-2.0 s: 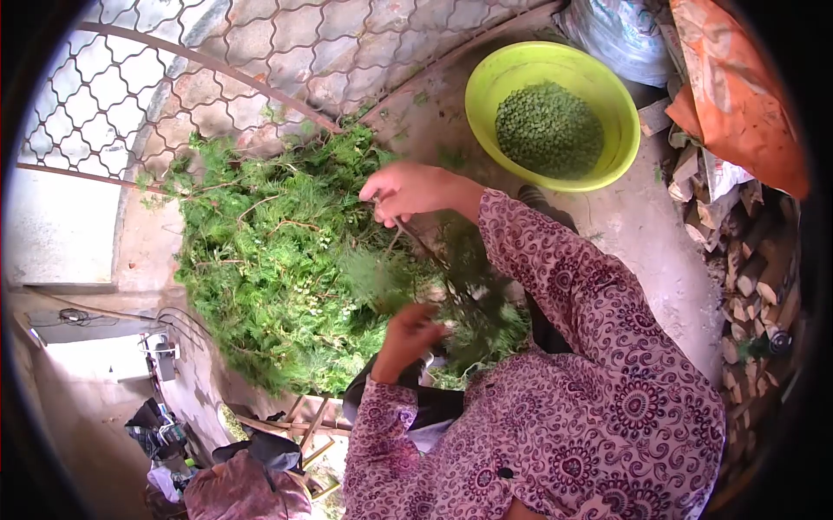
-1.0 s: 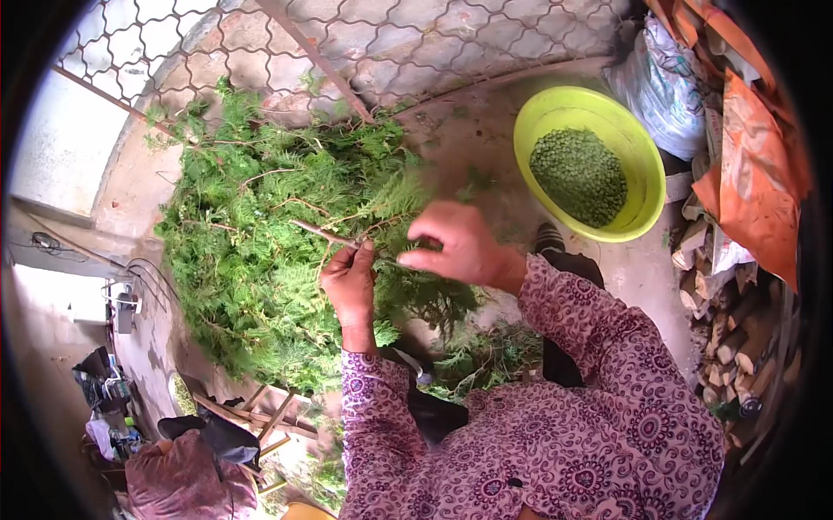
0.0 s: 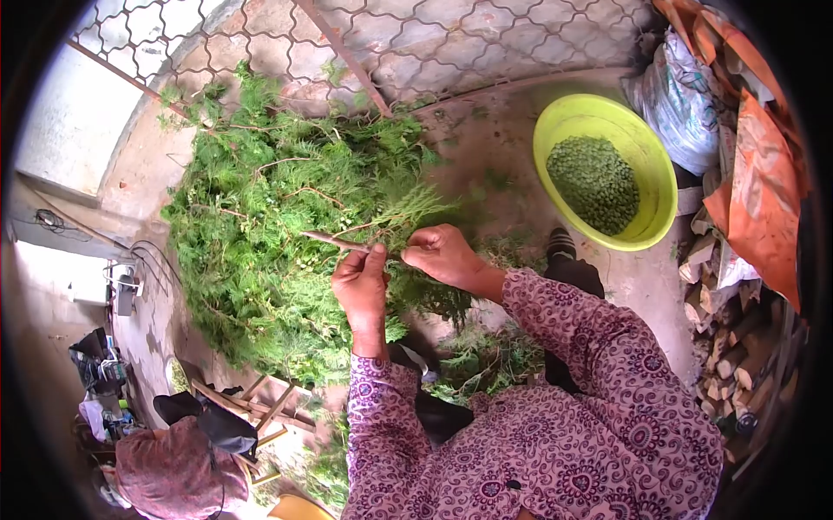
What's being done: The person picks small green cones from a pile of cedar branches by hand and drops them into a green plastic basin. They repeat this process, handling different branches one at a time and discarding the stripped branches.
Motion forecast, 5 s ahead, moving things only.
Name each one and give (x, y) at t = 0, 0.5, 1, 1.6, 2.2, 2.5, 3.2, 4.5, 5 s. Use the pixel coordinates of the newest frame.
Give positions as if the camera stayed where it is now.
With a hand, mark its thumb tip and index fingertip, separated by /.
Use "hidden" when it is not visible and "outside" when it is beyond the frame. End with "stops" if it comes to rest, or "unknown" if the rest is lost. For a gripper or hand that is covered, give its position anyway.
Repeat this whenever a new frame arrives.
cedar branch with green cones: (406, 260) (382, 259) (382, 251) (405, 252) (424, 243) (421, 260) (424, 257) (389, 254) (356, 266)
left hand: (380, 245)/(384, 252) (329, 254)/(337, 256) (339, 258)/(337, 247) (360, 243)/(359, 235) (419, 263)/(405, 244) (413, 247)/(425, 250) (418, 256)/(421, 248) (371, 250)/(381, 246) (335, 254)/(340, 246)
right hand: (406, 253)/(419, 259) (506, 176)/(497, 170) (498, 182)/(498, 167) (439, 271)/(440, 264) (450, 249)/(454, 247) (441, 287)/(437, 275) (440, 268)/(443, 277) (450, 254)/(441, 257) (445, 264)/(445, 261)

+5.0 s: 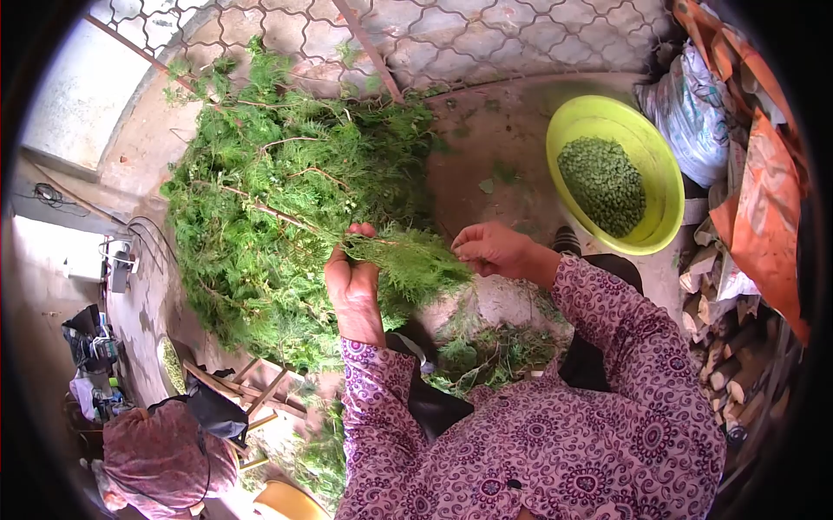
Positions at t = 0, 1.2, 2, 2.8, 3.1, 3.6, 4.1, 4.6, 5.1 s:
cedar branch with green cones: (364, 250) (398, 229) (402, 222) (421, 213) (413, 221) (407, 215) (420, 224) (400, 216) (425, 213)
left hand: (342, 236)/(349, 227) (369, 233)/(378, 235) (345, 239)/(362, 221) (379, 241)/(393, 229) (376, 256)/(387, 237) (370, 250)/(390, 232) (385, 245)/(406, 232) (364, 255)/(384, 241) (390, 267)/(398, 246)
right hand: (458, 253)/(458, 249) (456, 299)/(459, 285) (517, 277)/(512, 274) (448, 254)/(450, 235) (429, 265)/(442, 247) (414, 244)/(435, 213) (426, 240)/(438, 226) (538, 150)/(534, 136) (494, 174)/(490, 142)

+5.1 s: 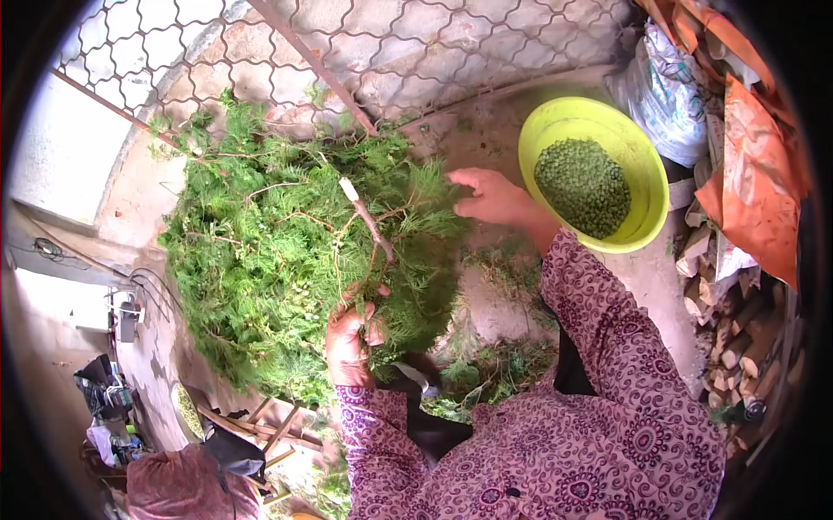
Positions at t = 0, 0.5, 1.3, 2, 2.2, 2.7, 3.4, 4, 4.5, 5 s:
cedar branch with green cones: (393, 253) (400, 257) (394, 268) (388, 261) (389, 262) (383, 264) stops
left hand: (366, 309)/(372, 287) (383, 291)/(360, 272) (439, 284)/(447, 282) (418, 273)/(420, 272) (419, 276)/(420, 276) (404, 273)/(409, 273) (390, 279)/(403, 283) (392, 278)/(403, 281) (400, 272)/(405, 274) (406, 274)/(414, 276)
right hand: (458, 204)/(451, 172) (454, 226)/(457, 232) (417, 264)/(423, 261) (426, 279)/(426, 276) (430, 281)/(431, 280) (420, 277)/(429, 282) (426, 289)/(423, 285) (425, 286)/(423, 291) (419, 297)/(419, 287) (423, 306)/(421, 292)

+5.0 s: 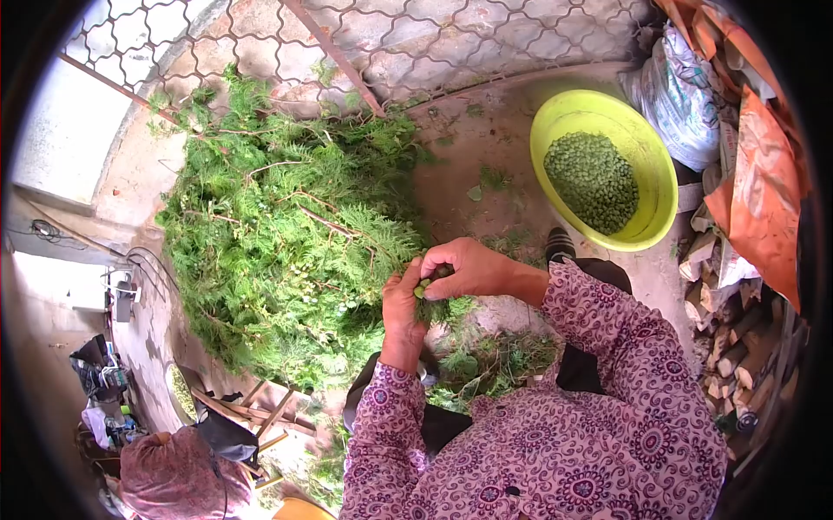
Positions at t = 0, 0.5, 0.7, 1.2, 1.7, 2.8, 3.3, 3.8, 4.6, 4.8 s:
cedar branch with green cones: (388, 252) (389, 253) (386, 252) (387, 254) (392, 255) (425, 267) (416, 265) (429, 276) (414, 281) (404, 274)
left hand: (413, 261)/(421, 263) (418, 264)/(429, 265) (411, 262)/(421, 264) (422, 267)/(426, 268) (418, 270)/(420, 273) (431, 351)/(432, 342) (320, 275)/(367, 271) (432, 282)/(433, 278) (435, 292)/(438, 278) (418, 276)/(418, 267)
right hand: (431, 296)/(429, 281) (435, 286)/(433, 286) (437, 290)/(433, 292) (428, 290)/(431, 282) (476, 221)/(470, 220) (432, 269)/(432, 258) (411, 256)/(412, 252) (430, 269)/(425, 264) (426, 248)/(430, 246) (433, 240)/(431, 235)

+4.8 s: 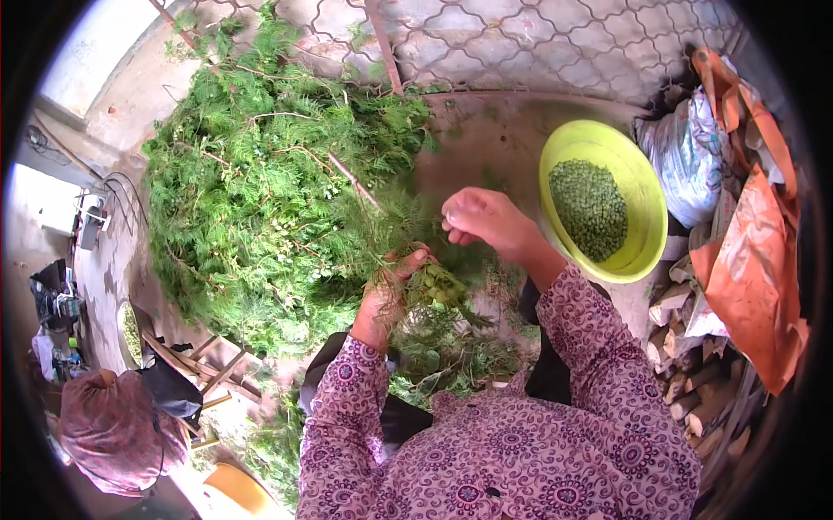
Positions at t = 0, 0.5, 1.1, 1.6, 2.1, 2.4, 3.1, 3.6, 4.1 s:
cedar branch with green cones: (406, 250) (404, 249) (409, 253) (421, 254) (426, 263) (430, 266) (426, 268) (424, 257) (426, 260)
left hand: (422, 254)/(420, 246) (419, 250)/(417, 243) (415, 251)/(438, 247) (410, 257)/(431, 244) (449, 271)/(449, 251) (437, 280)/(434, 262) (421, 273)/(416, 259) (421, 269)/(434, 262) (428, 269)/(432, 262)
right hand: (451, 220)/(445, 216) (464, 248)/(454, 244) (455, 267)/(446, 250) (469, 258)/(464, 250) (464, 271)/(454, 263) (461, 276)/(447, 275) (441, 272)/(436, 280) (460, 243)/(455, 249) (456, 254)/(451, 251)

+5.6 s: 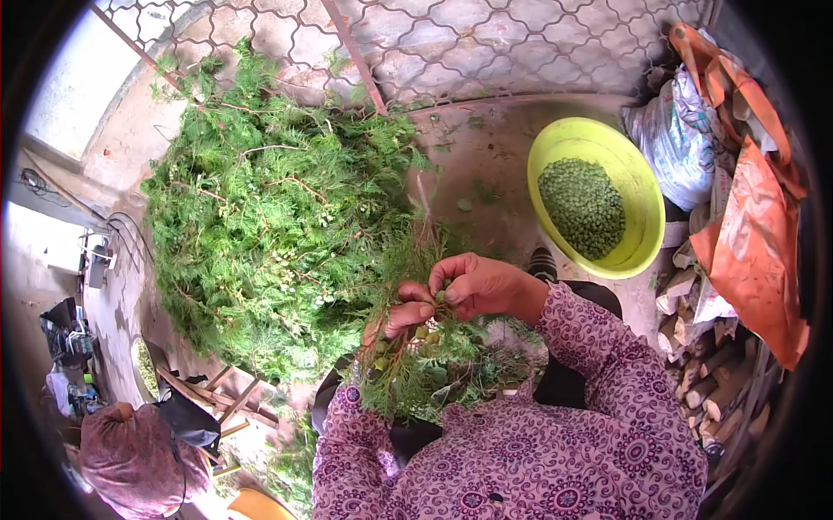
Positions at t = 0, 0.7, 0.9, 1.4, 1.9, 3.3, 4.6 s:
cedar branch with green cones: (416, 299) (420, 300) (407, 285) (413, 286) (419, 284) (421, 283) (409, 262)
left hand: (425, 309)/(428, 308) (418, 278)/(416, 277) (416, 271)/(414, 274) (425, 269)/(426, 274) (440, 282)/(438, 282) (437, 299)/(433, 290) (417, 261)/(416, 259)
right hand: (451, 295)/(439, 291) (546, 167)/(546, 157) (582, 166)/(585, 158) (440, 284)/(446, 282) (453, 246)/(448, 240) (476, 259)/(457, 252) (460, 254)/(485, 252)

